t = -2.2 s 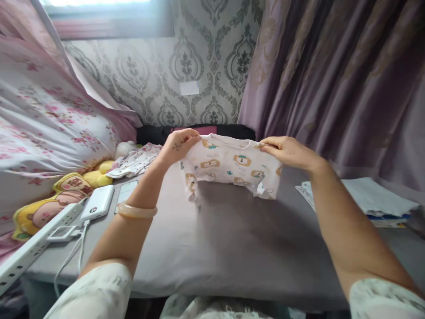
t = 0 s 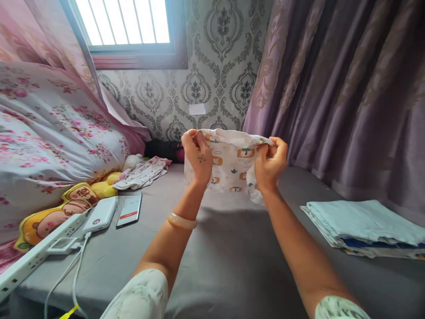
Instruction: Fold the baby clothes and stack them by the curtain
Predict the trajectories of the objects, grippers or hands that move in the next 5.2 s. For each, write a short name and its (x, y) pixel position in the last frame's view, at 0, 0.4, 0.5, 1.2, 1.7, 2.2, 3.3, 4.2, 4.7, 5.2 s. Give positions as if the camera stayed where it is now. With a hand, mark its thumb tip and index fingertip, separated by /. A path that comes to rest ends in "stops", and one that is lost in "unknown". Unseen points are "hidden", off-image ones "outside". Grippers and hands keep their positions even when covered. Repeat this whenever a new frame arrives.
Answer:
white lion-print baby shirt: (231, 162) (231, 199) (227, 209) (223, 210) (224, 205) stops
left hand: (200, 134)/(200, 132) (191, 159)/(185, 149) (194, 168)/(190, 160) (203, 184)/(207, 181) (209, 179)/(207, 179) (213, 177)/(207, 177) (215, 179)/(213, 176) (245, 188)/(247, 185) stops
right hand: (258, 145)/(262, 135) (262, 180)/(270, 160) (263, 183)/(273, 165) (240, 192)/(243, 182) (237, 186)/(241, 181) (235, 179)/(242, 180) (260, 186)/(261, 189) (277, 194)/(280, 195) (288, 190)/(288, 188) (265, 184)/(261, 184)

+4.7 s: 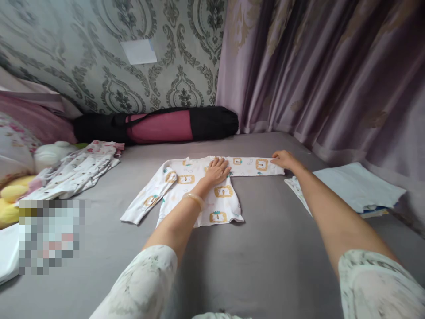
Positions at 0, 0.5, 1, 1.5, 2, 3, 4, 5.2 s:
left hand: (229, 168)/(228, 162) (228, 167)/(225, 163) (225, 167)/(222, 161) (239, 224)/(247, 212) (241, 215)/(241, 216) (242, 215)/(243, 215) (133, 209)/(133, 208) (106, 170)/(104, 168)
right hand: (272, 161)/(272, 158) (247, 159)/(243, 158) (227, 165)/(225, 159) (233, 166)/(228, 165) (235, 177)/(228, 174) (235, 173)/(230, 174) (203, 173)/(207, 165) (168, 167)/(172, 162)

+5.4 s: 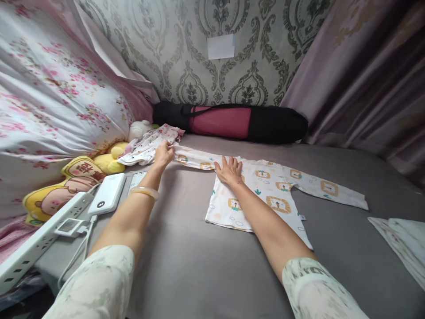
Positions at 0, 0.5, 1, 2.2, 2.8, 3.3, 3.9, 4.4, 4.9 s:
left hand: (173, 150)/(172, 146) (181, 153)/(179, 148) (213, 170)/(216, 171) (198, 165)/(192, 157) (198, 166)/(190, 154) (234, 218)/(232, 194) (240, 209)/(237, 195) (265, 203)/(258, 188) (266, 203)/(259, 188)

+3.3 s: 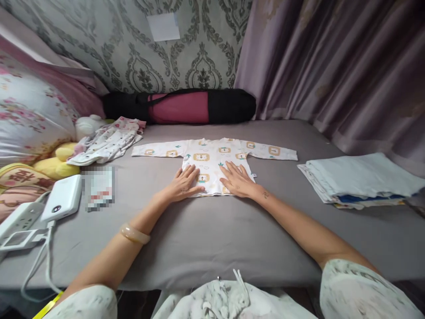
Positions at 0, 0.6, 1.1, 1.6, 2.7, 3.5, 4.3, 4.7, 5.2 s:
left hand: (202, 188)/(200, 170) (206, 180)/(204, 170) (227, 171)/(222, 161) (228, 171)/(223, 161) (251, 127)/(249, 127) (218, 125)/(213, 128) (206, 142)/(205, 144) (200, 145)/(195, 135) (200, 148)/(204, 143)
right hand: (221, 179)/(220, 167) (232, 174)/(227, 166) (277, 151)/(286, 149) (284, 148)/(288, 144) (248, 140)/(245, 139) (223, 150)/(230, 150) (243, 158)/(241, 151) (244, 153)/(240, 152) (225, 144)/(230, 139)

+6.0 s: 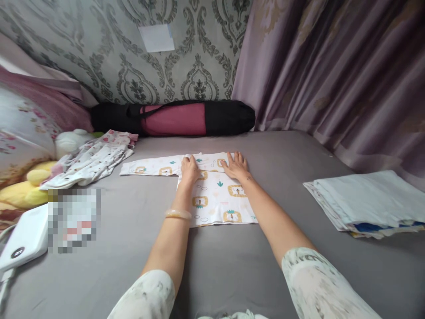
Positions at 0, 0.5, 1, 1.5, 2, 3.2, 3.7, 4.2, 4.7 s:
left hand: (193, 168)/(194, 160) (211, 164)/(210, 155) (211, 165)/(207, 158) (211, 165)/(202, 158) (204, 166)/(200, 159) (149, 166)/(144, 165) (147, 170)/(145, 167) (146, 169)/(143, 165) (137, 159)/(131, 154)

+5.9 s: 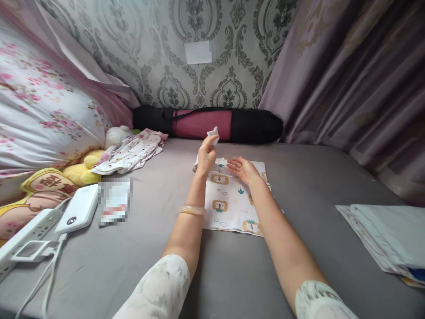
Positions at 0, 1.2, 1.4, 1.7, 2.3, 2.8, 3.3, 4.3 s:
left hand: (215, 146)/(219, 137) (205, 160)/(209, 151) (205, 167)/(203, 160) (207, 172)/(203, 163) (208, 174)/(205, 172) (206, 176)/(205, 174) (206, 167)/(202, 171) (222, 165)/(214, 159)
right hand: (239, 157)/(231, 157) (248, 167)/(249, 160) (250, 166)/(250, 159) (251, 165)/(252, 160) (253, 168)/(253, 165) (255, 169)/(256, 165) (257, 169)/(257, 164) (233, 169)/(236, 162)

